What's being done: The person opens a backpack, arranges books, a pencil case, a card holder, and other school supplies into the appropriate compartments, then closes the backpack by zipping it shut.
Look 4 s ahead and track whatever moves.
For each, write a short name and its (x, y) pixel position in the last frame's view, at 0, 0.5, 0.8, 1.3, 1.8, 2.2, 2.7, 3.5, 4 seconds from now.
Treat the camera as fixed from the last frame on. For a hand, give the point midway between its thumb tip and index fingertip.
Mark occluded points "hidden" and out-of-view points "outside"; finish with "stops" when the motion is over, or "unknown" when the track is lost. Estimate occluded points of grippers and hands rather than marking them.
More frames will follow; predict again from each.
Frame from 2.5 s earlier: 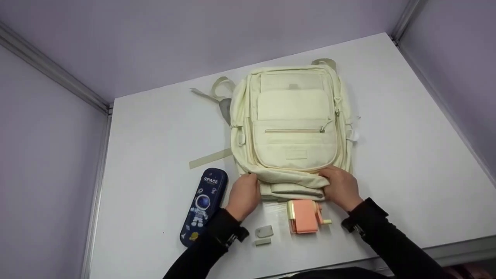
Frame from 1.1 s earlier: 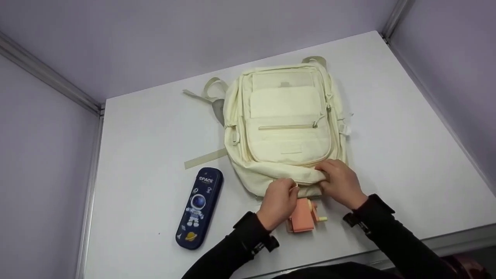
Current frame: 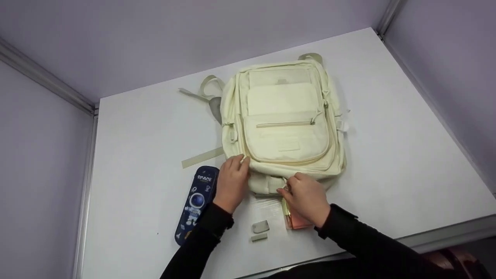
left hand: (248, 163) (241, 165) (241, 165) (240, 165) (238, 167) (237, 168) (238, 166) (246, 168) unknown
right hand: (285, 189) (289, 184) (293, 183) (309, 182) (348, 174) (367, 160) (365, 149) (364, 149) unknown

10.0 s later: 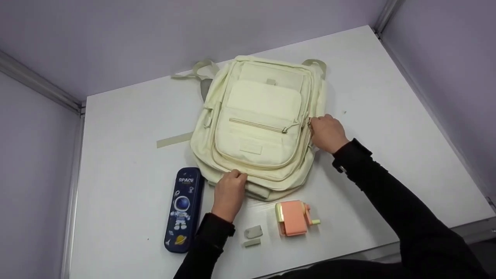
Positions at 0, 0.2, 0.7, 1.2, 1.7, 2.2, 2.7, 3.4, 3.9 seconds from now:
left hand: (244, 176) (244, 176) (245, 175) (246, 176) (246, 175) (246, 178) (256, 177) (265, 179) unknown
right hand: (313, 131) (308, 144) (301, 169) (291, 179) (269, 187) (261, 184) (263, 182) (276, 170) unknown

